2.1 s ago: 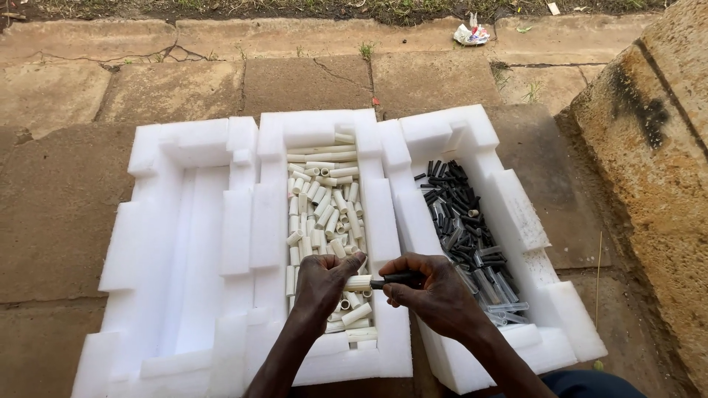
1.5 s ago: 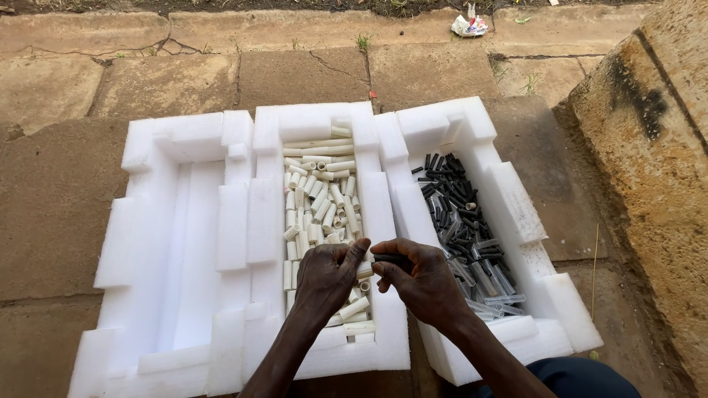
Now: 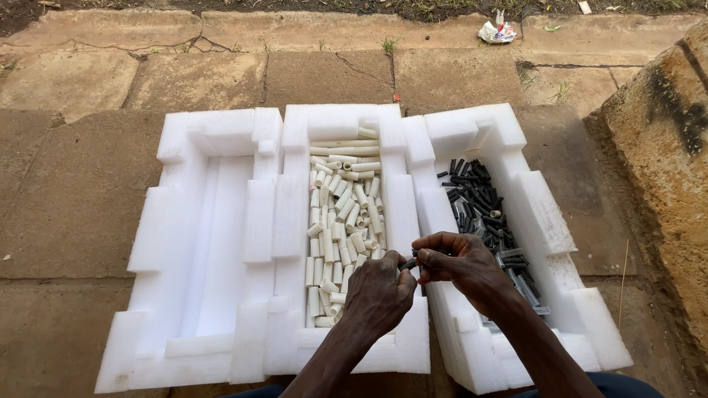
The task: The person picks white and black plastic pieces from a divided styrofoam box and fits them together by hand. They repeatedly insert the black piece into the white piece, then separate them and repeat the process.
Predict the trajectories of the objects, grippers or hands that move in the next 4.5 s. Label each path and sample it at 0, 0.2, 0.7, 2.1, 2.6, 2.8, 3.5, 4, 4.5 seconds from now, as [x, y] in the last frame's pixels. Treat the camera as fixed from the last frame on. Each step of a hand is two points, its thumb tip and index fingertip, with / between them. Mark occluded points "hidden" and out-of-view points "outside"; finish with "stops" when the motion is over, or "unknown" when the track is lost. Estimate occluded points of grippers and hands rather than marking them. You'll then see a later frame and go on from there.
white ribbed plastic tube: hidden hidden hidden [379, 292] [365, 306] [358, 309] hidden hidden hidden
short black plastic tube: [406, 264] [396, 253] [392, 246] [382, 240] [387, 243] [390, 248] [392, 258] [393, 265] [392, 253]
short black plastic tube: [423, 253] [427, 251] hidden [401, 253] [409, 265] [410, 271] [409, 274] [408, 276] [410, 265]
left hand: [402, 275]/[403, 267] [397, 259]/[403, 259] [408, 248]/[408, 248] [393, 249]/[402, 254] [397, 260]/[405, 256] [400, 266]/[408, 259] [395, 270]/[405, 274] [402, 273]/[403, 287] [398, 258]/[400, 267]
right hand: [419, 254]/[412, 249] [421, 257]/[412, 247] [414, 247]/[403, 262] [410, 249]/[403, 251] [412, 255]/[405, 257] [409, 261]/[403, 266] [399, 266]/[402, 287] [406, 281]/[399, 283] [415, 266]/[401, 260]

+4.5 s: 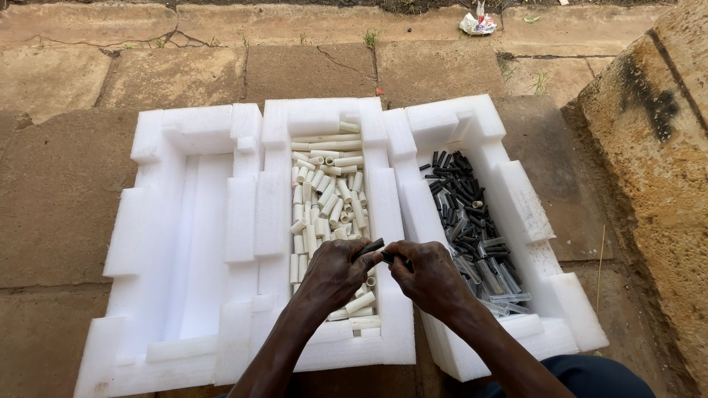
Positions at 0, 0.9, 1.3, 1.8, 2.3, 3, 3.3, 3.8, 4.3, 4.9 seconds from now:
white ribbed plastic tube: hidden hidden hidden hidden [330, 246] [355, 238] [362, 234] [357, 239] [363, 237] [358, 241]
short black plastic tube: [371, 248] [364, 261] [365, 257] [367, 257] [362, 259] [385, 239] [398, 232] [375, 250] [377, 246] [363, 253]
short black plastic tube: [389, 259] [380, 258] [390, 246] [377, 248] [373, 253] [393, 233] [410, 225] [388, 241] [386, 237] [374, 244]
left hand: [377, 252]/[380, 261] [370, 268]/[379, 260] [373, 267]/[372, 256] [385, 262]/[368, 230] [321, 233]/[321, 223] [352, 216]/[354, 233] [352, 223]/[362, 227] [375, 235]/[375, 229] [372, 238]/[374, 228] [369, 238]/[376, 232]
right hand: [395, 260]/[381, 254] [389, 254]/[375, 253] [399, 244]/[386, 242] [382, 248]/[375, 242] [370, 263]/[366, 243] [387, 240]/[387, 225] [407, 232]/[403, 216] [387, 245]/[378, 231] [391, 239]/[384, 221] [381, 255]/[367, 232]

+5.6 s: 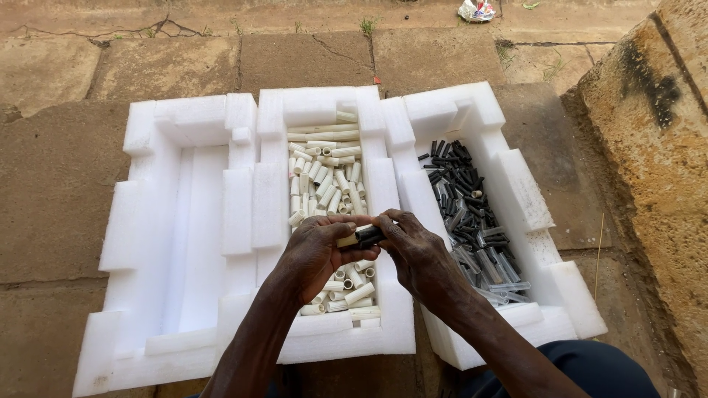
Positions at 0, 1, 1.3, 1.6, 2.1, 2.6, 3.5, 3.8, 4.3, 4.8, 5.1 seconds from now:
white ribbed plastic tube: [351, 238] [354, 233] [359, 224] [382, 234] [385, 242] [348, 214] [356, 235] [355, 236] [354, 240] [354, 244] [355, 287]
short black plastic tube: [371, 240] [380, 237] [386, 231] [387, 224] [385, 228] [396, 227] [393, 234] [394, 236] [394, 242] [386, 237] [390, 234]
short black plastic tube: [371, 232] [380, 230] [387, 223] [391, 218] [387, 220] [401, 219] [395, 217] [395, 218] [390, 225] [394, 216] [400, 216]
left hand: [357, 226]/[374, 218] [362, 246]/[365, 220] [370, 236]/[366, 209] [384, 236]/[374, 211] [392, 240]/[380, 215] [334, 214]/[331, 194] [383, 226]/[386, 224] [382, 224]/[385, 225] [385, 240]/[397, 228] [375, 233]/[385, 231] [383, 236]/[390, 232]
right hand: [380, 241]/[368, 222] [384, 240]/[376, 226] [389, 234]/[383, 221] [389, 230]/[382, 216] [385, 236]/[378, 223] [399, 239]/[399, 219] [399, 226]/[392, 223] [399, 224]/[387, 235] [402, 227]/[401, 241] [398, 222]/[384, 229] [399, 229]/[390, 217]

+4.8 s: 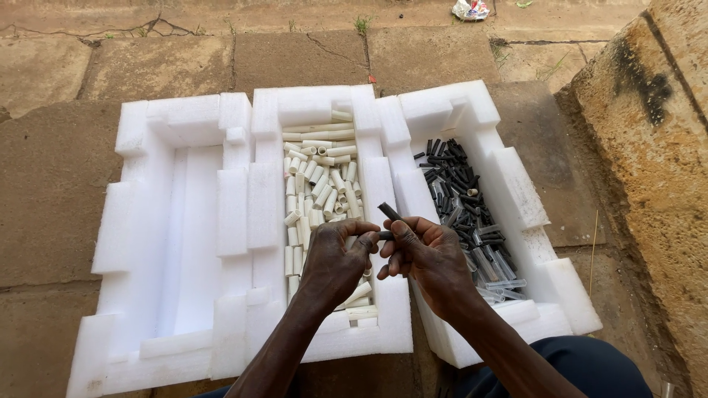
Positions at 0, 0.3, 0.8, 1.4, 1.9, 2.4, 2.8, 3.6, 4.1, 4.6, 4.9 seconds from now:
white ribbed plastic tube: [352, 243] [353, 286] [354, 285] [356, 290] [357, 295] hidden hidden hidden hidden hidden hidden
short black plastic tube: [384, 235] [388, 233] [391, 239] [385, 235] [387, 240] [383, 241] [380, 243] [379, 239] [366, 245] [381, 280] [372, 253]
short black plastic tube: [392, 214] [398, 214] [401, 223] [400, 215] [401, 220] [390, 223] [393, 226] [399, 235] [381, 248] [395, 286] [388, 252]
left hand: [373, 232]/[382, 230] [380, 235]/[388, 231] [383, 235]/[390, 247] [377, 232]/[384, 239] [379, 235]/[389, 247] [382, 242]/[386, 257] [372, 233]/[378, 259] [375, 229]/[367, 248] [358, 234]/[354, 253] [387, 263]/[374, 271] [374, 239]/[368, 250]
right hand: [395, 221]/[382, 227] [397, 228]/[388, 216] [399, 239]/[384, 226] [393, 228]/[382, 230] [392, 235]/[381, 235] [385, 238]/[379, 243] [385, 239]/[378, 238] [406, 244]/[403, 244] [391, 257]/[396, 262] [392, 294]/[415, 306] [388, 258]/[385, 268]

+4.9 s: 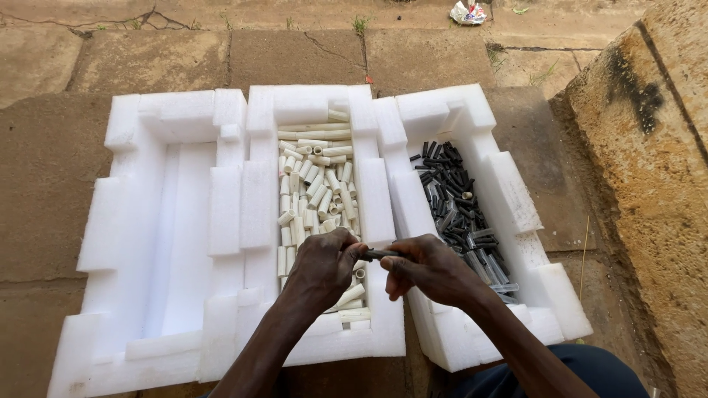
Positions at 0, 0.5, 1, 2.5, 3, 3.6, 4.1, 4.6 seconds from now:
white ribbed plastic tube: hidden [328, 283] [332, 292] [335, 288] [332, 280] [339, 290] [316, 258] [312, 247]
short black plastic tube: [364, 255] [371, 228] [377, 239] [361, 239] hidden hidden hidden hidden
short black plastic tube: [381, 254] [382, 224] [383, 233] [364, 236] [368, 236] [372, 244] [361, 249] [341, 270]
left hand: [366, 241]/[360, 253] [359, 229]/[367, 220] [367, 238]/[379, 229] [348, 234]/[368, 228] [349, 230]/[368, 222] [357, 231]/[376, 227] [309, 209]/[320, 209] [293, 214]/[301, 206]
right hand: [381, 260]/[377, 271] [399, 225]/[396, 220] [393, 233]/[398, 234] [378, 244]/[370, 235] [375, 250]/[367, 228] [374, 258]/[372, 240] [364, 259]/[364, 245] [338, 286]/[349, 273]

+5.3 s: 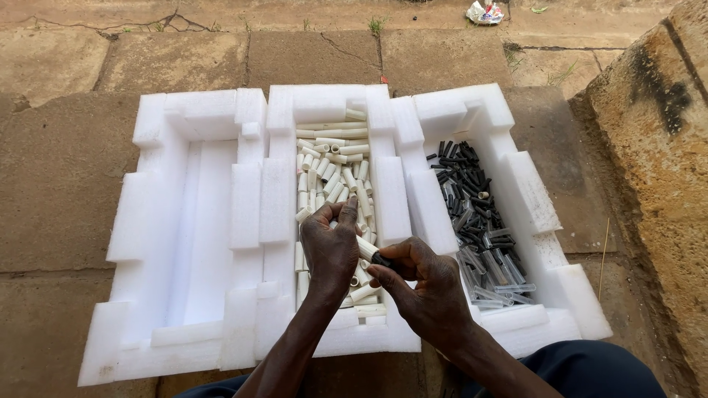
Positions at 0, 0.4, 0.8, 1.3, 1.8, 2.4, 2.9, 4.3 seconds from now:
white ribbed plastic tube: [362, 245] [375, 239] [379, 243] [382, 242] [374, 235] [197, 242] [214, 320] [216, 269]
short black plastic tube: [383, 261] [406, 243] [400, 241] [397, 238] hidden hidden hidden hidden
left hand: [354, 196]/[361, 216] [386, 216]/[379, 237] [391, 243]/[392, 232] [391, 242]/[394, 234] [381, 234]/[389, 224] [196, 251]/[217, 234] [209, 315]/[224, 313] unknown
right hand: [370, 273]/[380, 258] [394, 254]/[396, 238] [403, 251]/[396, 235] [399, 247]/[392, 238] [405, 235]/[397, 229] [393, 257]/[389, 253] [384, 269]/[384, 263] [487, 236]/[485, 226]

